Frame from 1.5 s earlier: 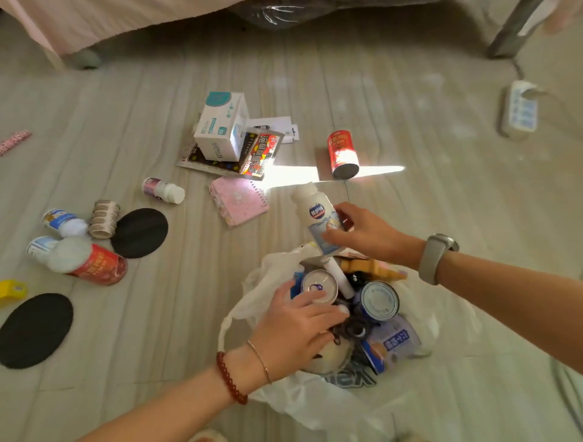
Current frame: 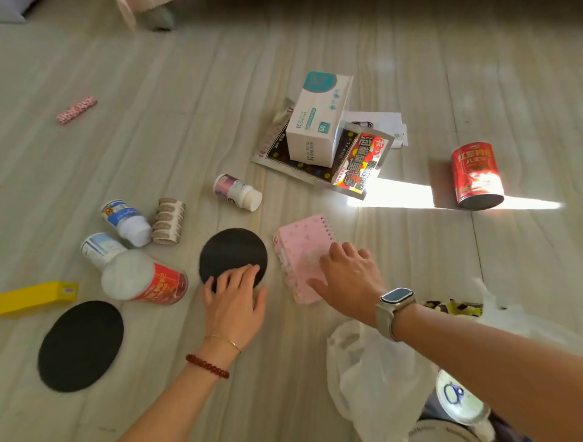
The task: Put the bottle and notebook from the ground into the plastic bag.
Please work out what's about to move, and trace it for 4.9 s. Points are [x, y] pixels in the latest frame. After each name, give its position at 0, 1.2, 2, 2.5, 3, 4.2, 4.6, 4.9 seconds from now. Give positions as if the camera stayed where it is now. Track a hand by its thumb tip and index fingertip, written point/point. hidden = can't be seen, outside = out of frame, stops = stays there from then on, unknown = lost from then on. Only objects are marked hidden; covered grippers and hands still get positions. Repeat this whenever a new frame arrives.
pink spiral notebook: [305, 257] [532, 342] [393, 416] [387, 435] stops
black round lid: [233, 259] outside outside stops
red can with dark end: [477, 176] [477, 176] [477, 176] [477, 176] [477, 173] outside [515, 434] [502, 371]
white plastic bag: [437, 374] [437, 374] [412, 400] [417, 377] [417, 377] [420, 415] [433, 417] [436, 424]
left hand: [265, 284]/[257, 266] outside/[567, 425] [413, 320]/[411, 313] [375, 252]/[365, 240] [365, 253]/[357, 239] [447, 325]/[433, 306] [445, 305]/[433, 285] [420, 316]/[401, 333]
right hand: [307, 274]/[321, 252] outside [463, 417]/[447, 385] [540, 226]/[536, 199] [469, 187]/[498, 198] outside/[538, 357] [546, 434]/[518, 355] outside

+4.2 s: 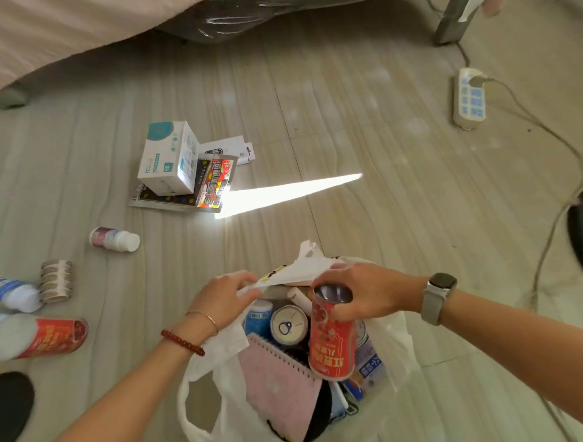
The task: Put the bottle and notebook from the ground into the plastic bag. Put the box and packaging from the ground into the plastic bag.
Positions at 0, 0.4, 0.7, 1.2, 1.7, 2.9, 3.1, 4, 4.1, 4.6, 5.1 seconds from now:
red can with dark end: [332, 332] [329, 338] [320, 301] stops
white plastic bag: [299, 355] [304, 353] [307, 357] [300, 313] [294, 299] stops
white and teal box: [169, 158] [169, 158] [169, 158] [169, 158] [169, 158] [147, 225] [150, 231] [159, 120] [206, 126] [309, 334] [337, 350]
black and silver snack packet: [187, 185] [187, 185] [187, 185] [187, 185] [187, 185] [211, 259] [206, 257] [141, 133] [164, 135] [237, 172] [223, 187]
left hand: [263, 284]/[260, 275] [255, 272]/[253, 261] [242, 285]/[235, 301] [237, 205]/[240, 224] [223, 177]/[221, 179] [140, 204]/[135, 196] [148, 207]/[140, 212] [89, 106]/[79, 118] [105, 103]/[91, 116] [186, 143]/[177, 152] [183, 164]/[174, 172]
right hand: [326, 311]/[309, 284] [316, 328]/[310, 287] [351, 286]/[369, 250] [396, 221]/[393, 234] [308, 192]/[300, 191] [137, 217]/[168, 210] [147, 226]/[166, 215] [176, 107]/[201, 83] [219, 110]/[264, 75] [305, 305]/[300, 255] [325, 323]/[324, 285]

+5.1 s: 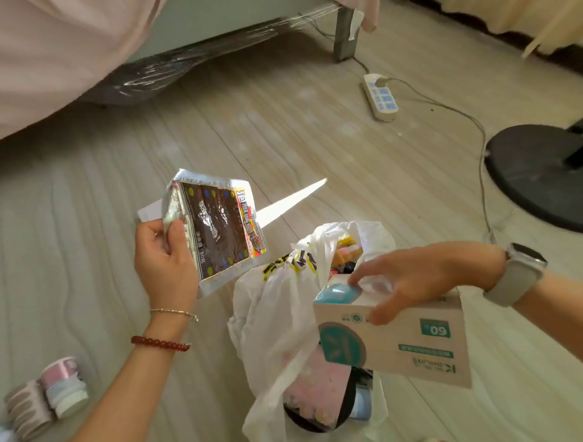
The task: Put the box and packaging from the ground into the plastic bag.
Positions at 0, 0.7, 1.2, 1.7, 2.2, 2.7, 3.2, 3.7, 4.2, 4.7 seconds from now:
white plastic bag: [308, 333] [308, 333] [308, 333] [327, 352] [322, 327] [319, 327] [319, 315] [312, 316] [312, 316] [321, 322]
white and teal box: [392, 331] [265, 325] [274, 389] [274, 389] [274, 389] [274, 389] [274, 389] [228, 411] [222, 363] [302, 281]
black and silver snack packet: [215, 230] [202, 225] [246, 229] [314, 258] [368, 297] [343, 307] stops
left hand: [174, 219]/[173, 228] [163, 214]/[161, 226] [202, 216]/[203, 226] [246, 224]/[251, 232] [340, 284]/[328, 250] [259, 293]/[249, 295] [245, 259]/[247, 277] [214, 345]/[208, 354] [210, 302]/[201, 305] [243, 262]/[253, 258]
right hand: [363, 316]/[343, 285] [271, 359]/[248, 305] [333, 311]/[318, 278] [411, 283]/[422, 281] [420, 270]/[419, 235] [417, 245]/[426, 258] [382, 232]/[406, 218] [255, 429]/[244, 358] [216, 370]/[238, 318] [285, 274]/[323, 199]

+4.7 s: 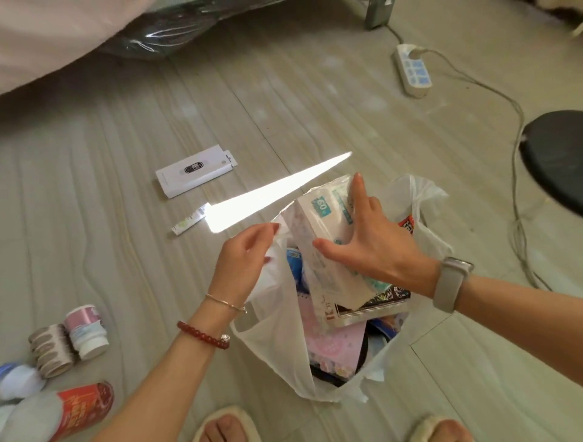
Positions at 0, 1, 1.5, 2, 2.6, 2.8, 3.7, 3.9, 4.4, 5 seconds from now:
white plastic bag: [342, 292] [346, 287] [326, 301] [341, 286] [341, 286] [341, 286] [341, 286] [341, 286] [320, 309] [338, 306]
white and teal box: [337, 242] [279, 295] [278, 327] stops
small white tube: [190, 220] [190, 220] [190, 220] [191, 215] [171, 263] [177, 260] [250, 202] [326, 260] hidden hidden
flat white smart band box: [195, 170] [195, 170] [195, 170] [195, 170] [195, 170] [195, 170] [175, 171] [232, 182] [257, 195] [351, 261]
left hand: [268, 223]/[278, 221] [209, 193]/[211, 205] [247, 255]/[239, 271] [187, 224]/[176, 210] [137, 221]/[121, 208] [179, 194]/[152, 165] [193, 208]/[165, 196] [238, 228]/[212, 196] [257, 249]/[229, 204] [330, 296]/[311, 239]
right hand: [312, 239]/[357, 164] [297, 287]/[277, 260] [314, 260]/[319, 266] [214, 210]/[201, 197] [192, 286]/[181, 274] [191, 276]/[180, 261] [248, 207]/[235, 190] [324, 263]/[306, 249] [344, 281]/[325, 238] [362, 184]/[354, 188]

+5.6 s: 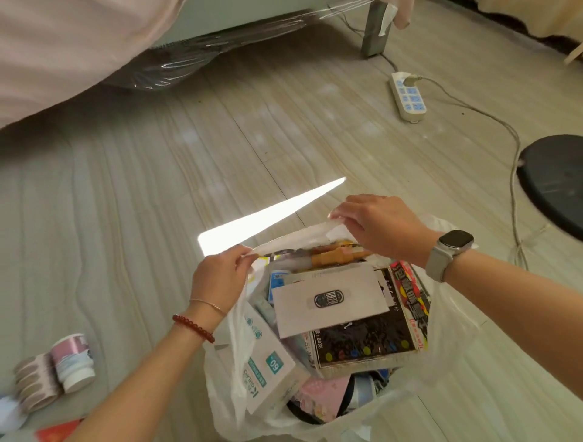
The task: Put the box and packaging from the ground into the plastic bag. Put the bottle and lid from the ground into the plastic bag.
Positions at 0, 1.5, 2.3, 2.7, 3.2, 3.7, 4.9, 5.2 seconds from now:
white plastic bag: [332, 328] [341, 290] stops
black round lid: hidden outside outside [219, 394] [214, 360] [234, 357] [327, 310] [327, 310]
red can with white lid: [53, 433] outside [311, 304] [268, 282] [278, 273] [258, 299] stops
left hand: [253, 249]/[253, 251] outside [175, 436]/[152, 408] [217, 370]/[208, 366] [203, 326]/[200, 318] [220, 340]/[216, 333] [165, 357]/[159, 339] outside
right hand: [343, 213]/[327, 209] outside/[16, 436] [290, 323]/[300, 254] [280, 313]/[261, 264] [281, 293]/[276, 247] [252, 335]/[229, 289] [229, 360]/[212, 344] [6, 439]/outside

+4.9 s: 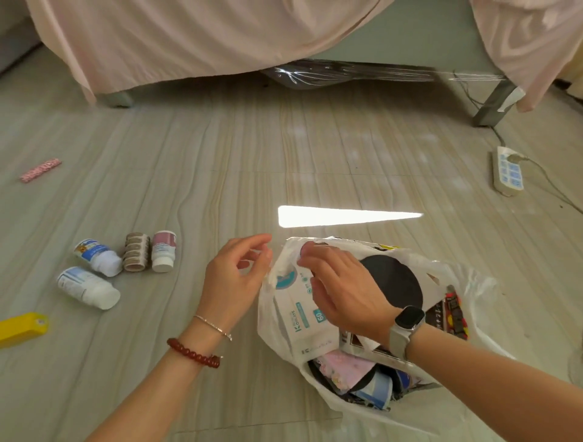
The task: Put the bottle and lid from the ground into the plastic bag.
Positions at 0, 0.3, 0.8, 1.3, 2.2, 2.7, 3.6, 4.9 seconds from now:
white plastic bag: [378, 328] [378, 328] [378, 328] [378, 328] [378, 328] [378, 328] [363, 324] [366, 298]
white pill bottle with pale blue label: [88, 287] [88, 287] [83, 286] [81, 306] [378, 365] [368, 310] [366, 287] [366, 287]
white pill bottle with pink label: [164, 251] [164, 251] [157, 245] [153, 259] [412, 302] [455, 335] [457, 310] [457, 310]
left hand: [274, 248]/[274, 235] [117, 294]/[112, 280] [100, 279]/[64, 302] [96, 315]/[74, 319] [360, 377]/[360, 331] [364, 300]/[346, 272] [340, 256]/[327, 237] [270, 180]/[273, 203]
right hand: [308, 277]/[299, 262] [162, 249]/[155, 235] [146, 259]/[176, 255] [163, 260]/[178, 259] [407, 286]/[394, 261] [433, 310]/[421, 288] [467, 234]/[455, 237] [378, 324]/[381, 333]

